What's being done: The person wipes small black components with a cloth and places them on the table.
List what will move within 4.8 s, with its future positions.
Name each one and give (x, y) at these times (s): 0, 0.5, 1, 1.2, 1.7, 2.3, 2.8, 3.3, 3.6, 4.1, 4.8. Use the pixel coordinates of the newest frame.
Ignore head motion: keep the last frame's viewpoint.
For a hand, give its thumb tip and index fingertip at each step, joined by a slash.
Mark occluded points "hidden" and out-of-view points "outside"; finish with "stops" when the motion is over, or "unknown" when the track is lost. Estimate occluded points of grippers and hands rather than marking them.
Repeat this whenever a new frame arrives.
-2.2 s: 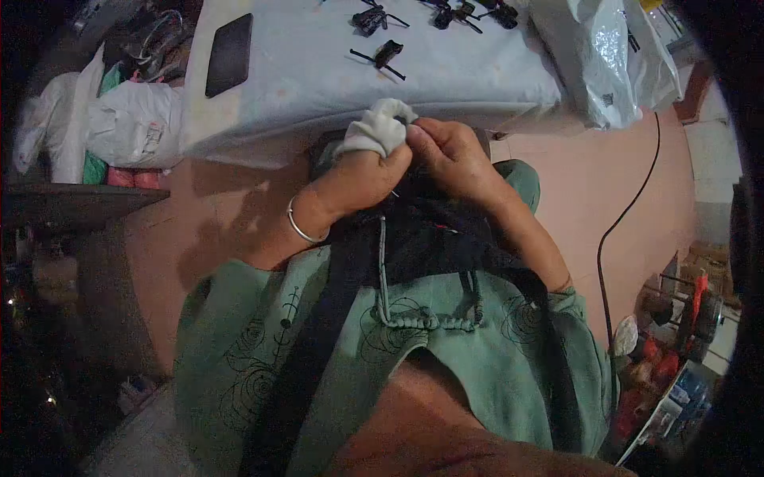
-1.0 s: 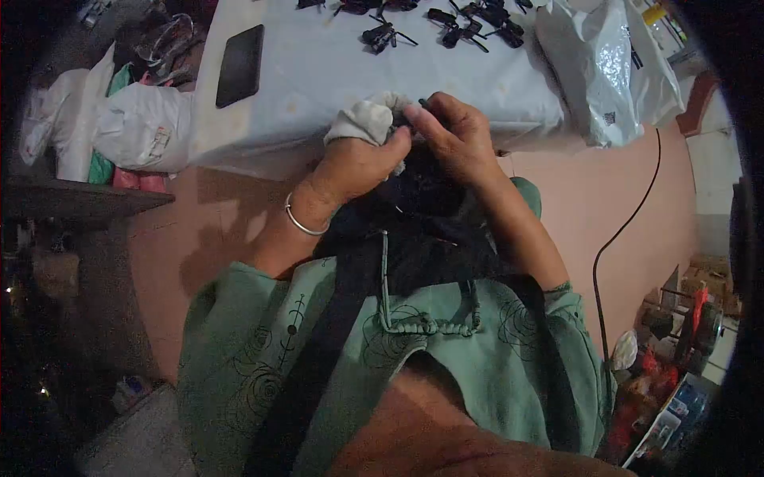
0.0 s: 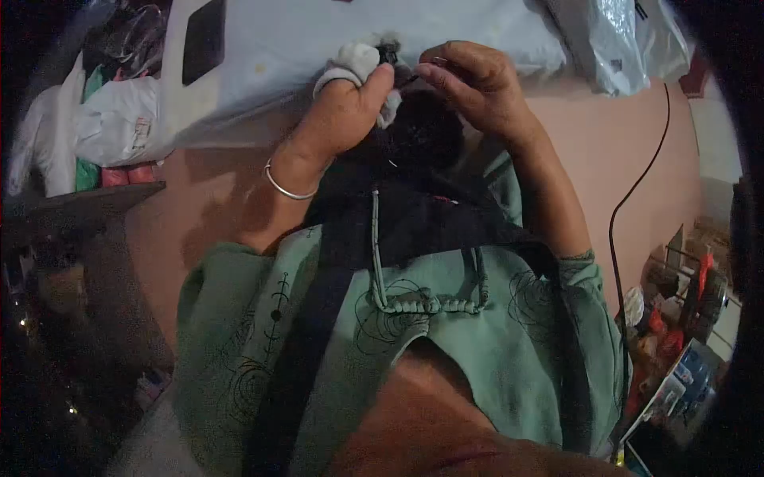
white cloth: (355, 64) (372, 63) (372, 91) (367, 87) (353, 74) (337, 52) (364, 64) (348, 51) (348, 52) hidden hidden
black plastic component: (389, 55) (414, 61) hidden hidden hidden hidden hidden hidden hidden hidden hidden
black plastic component: outside outside outside outside outside (421, 28) (449, 65) (425, 40) (431, 41) hidden hidden
left hand: (391, 72)/(392, 81) (409, 76)/(411, 70) (415, 102)/(414, 87) (408, 96)/(408, 75) (395, 73)/(394, 65) (383, 52)/(377, 28) (420, 97)/(429, 86) (386, 53)/(389, 36) (397, 71)/(389, 51) (406, 76)/(404, 63) (387, 91)/(391, 83)
right hand: (426, 71)/(424, 65) (419, 68)/(425, 76) (452, 38)/(459, 45) outside (453, 8)/(461, 2) (433, 29)/(444, 32) (438, 71)/(446, 76) (425, 43)/(448, 48) (431, 64)/(439, 69) (429, 60)/(427, 81) (427, 64)/(434, 79)

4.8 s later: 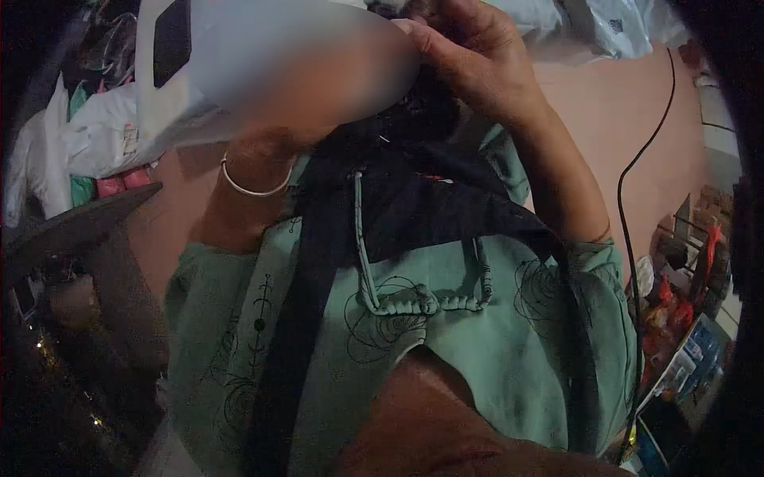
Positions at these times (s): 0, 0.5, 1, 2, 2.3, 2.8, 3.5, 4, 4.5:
white cloth: hidden hidden (344, 52) (341, 33) (291, 9) (214, 2) (361, 111) stops
black plastic component: hidden hidden hidden (363, 8) (375, 2) outside outside stops
left hand: (366, 62)/(370, 52) (401, 78)/(397, 62) (398, 58)/(394, 42) outside (337, 6)/(340, 5) outside (359, 78)/(369, 86) (357, 75)/(372, 87) (354, 80)/(373, 94)
right hand: (406, 24)/(416, 41) (394, 47)/(396, 56) outside (401, 22)/(415, 15) (377, 27)/(401, 7) outside (624, 61)/(617, 33) (634, 69)/(628, 46) (539, 120)/(549, 103)

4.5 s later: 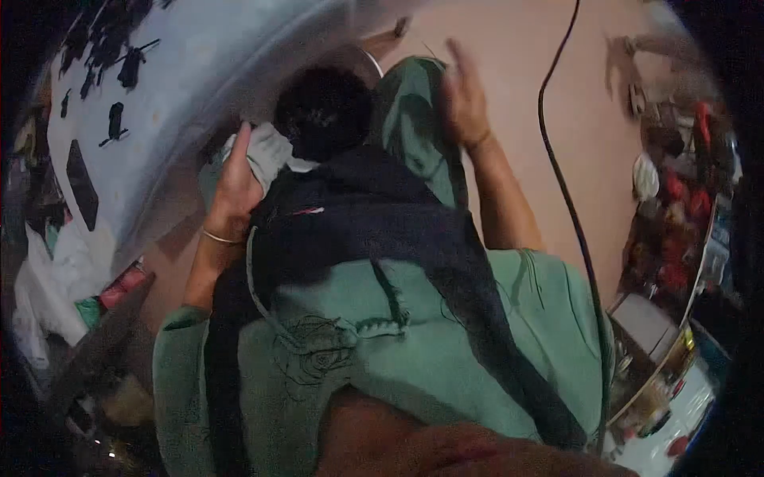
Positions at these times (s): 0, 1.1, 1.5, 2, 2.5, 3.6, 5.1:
white cloth: (265, 151) (234, 183) (78, 206) (105, 128) hidden (157, 195) (158, 234)
black plastic component: (116, 120) (116, 120) (116, 120) hidden hidden (179, 167) hidden
left hand: (244, 132)/(272, 134) (237, 171)/(252, 162) (90, 175)/(88, 163) (120, 107)/(120, 101) unknown
right hand: (450, 77)/(456, 50) (597, 77)/(572, 41) outside outside unknown

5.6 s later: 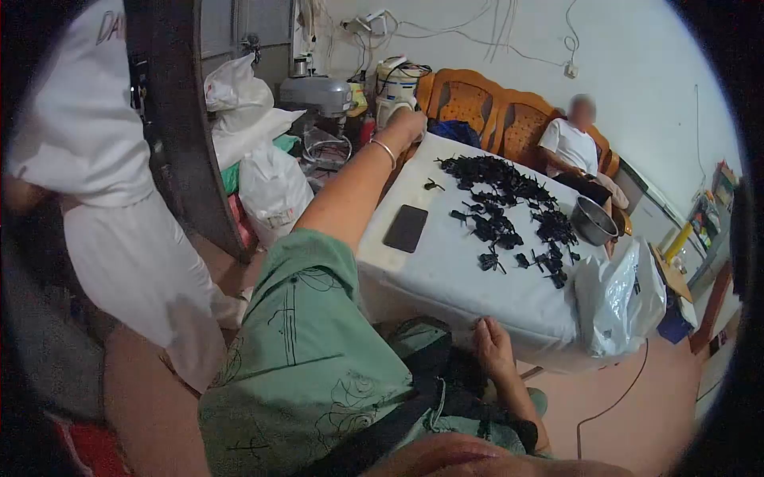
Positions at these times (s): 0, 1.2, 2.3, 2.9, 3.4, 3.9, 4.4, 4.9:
white cloth: (402, 111) (466, 347) (462, 344) (460, 344) (466, 347) (465, 336) (357, 446) (286, 212)
left hand: (424, 120)/(420, 128) (478, 361)/(488, 346) (471, 357)/(479, 345) (473, 356)/(478, 347) (477, 363)/(481, 356) (473, 356)/(484, 344) (509, 395)/(525, 388) (505, 365)/(521, 357)
right hand: (478, 324)/(472, 330) (479, 362)/(478, 369) (475, 355)/(473, 364) (476, 349)/(465, 354) (483, 351)/(472, 357) (491, 368)/(492, 380) (517, 374)/(516, 380) (692, 307)/(698, 299)

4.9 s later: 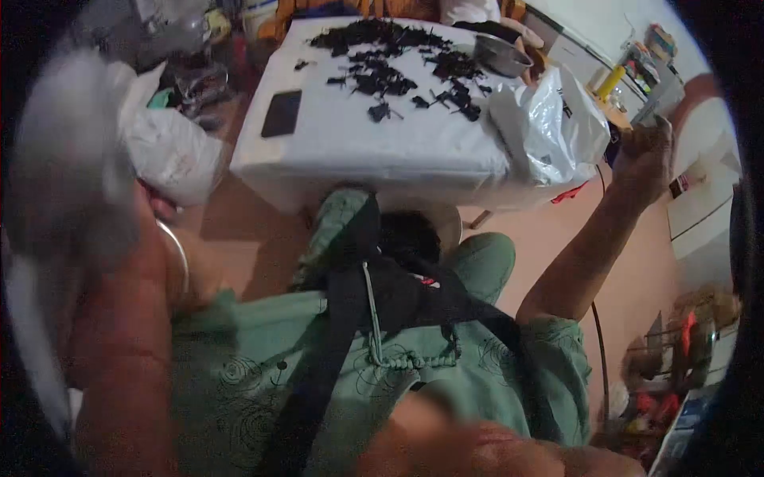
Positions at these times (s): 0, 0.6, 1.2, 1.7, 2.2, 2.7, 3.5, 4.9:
white cloth: (69, 161) (64, 76) (88, 135) (199, 64) (370, 106) (378, 117) (404, 131) (411, 128)
black plastic component: (381, 114) (381, 114) (381, 114) (381, 114) (399, 127) (416, 127) (424, 136) (422, 135)
left hand: (383, 209)/(404, 194) (380, 115)/(391, 107) outside (352, 29)/(355, 18) (389, 107)/(393, 99) (399, 120)/(395, 107) (431, 138)/(429, 128) (428, 134)/(432, 128)
right hand: (644, 121)/(649, 113) (428, 101)/(433, 100) (433, 55)/(436, 55) (405, 118)/(409, 116) (412, 122)/(412, 119) (423, 128)/(425, 126) (436, 131)/(438, 144) (430, 135)/(430, 148)

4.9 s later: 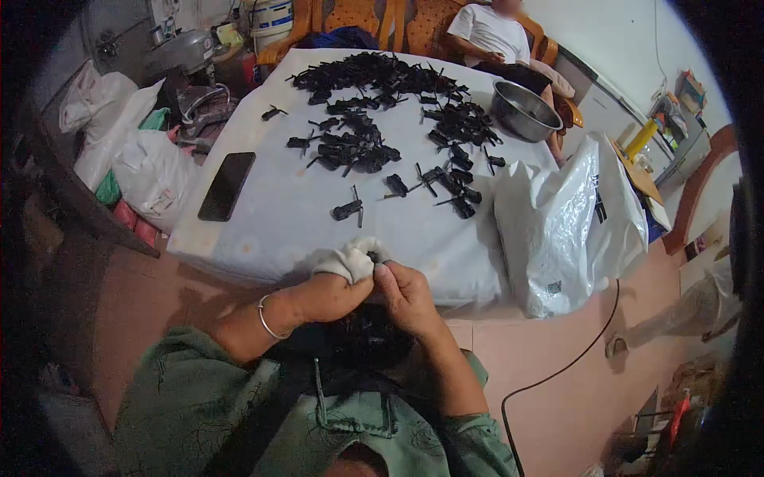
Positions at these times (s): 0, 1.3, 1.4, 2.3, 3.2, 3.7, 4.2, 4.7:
white cloth: (347, 260) (337, 238) (337, 247) (345, 262) (345, 252) (352, 261) (346, 252) (384, 192)
black plastic component: (347, 210) (370, 235) (377, 239) (377, 264) (372, 253) (377, 262) hidden hidden
black plastic component: (395, 185) (395, 185) (395, 185) (395, 185) (395, 185) (395, 185) (395, 185) (413, 196)
left hand: (371, 273)/(381, 260) (367, 242)/(369, 232) (372, 249)/(368, 243) (375, 280)/(385, 259) (367, 264)/(376, 245) (377, 278)/(385, 262) (378, 273)/(384, 253) (395, 208)/(405, 203)
right hand: (377, 269)/(378, 281) (386, 258)/(397, 262) (383, 261)/(394, 266) (384, 270)/(391, 281) (390, 276)/(393, 271) (386, 271)/(389, 278) (406, 269)/(412, 288) (434, 242)/(433, 241)

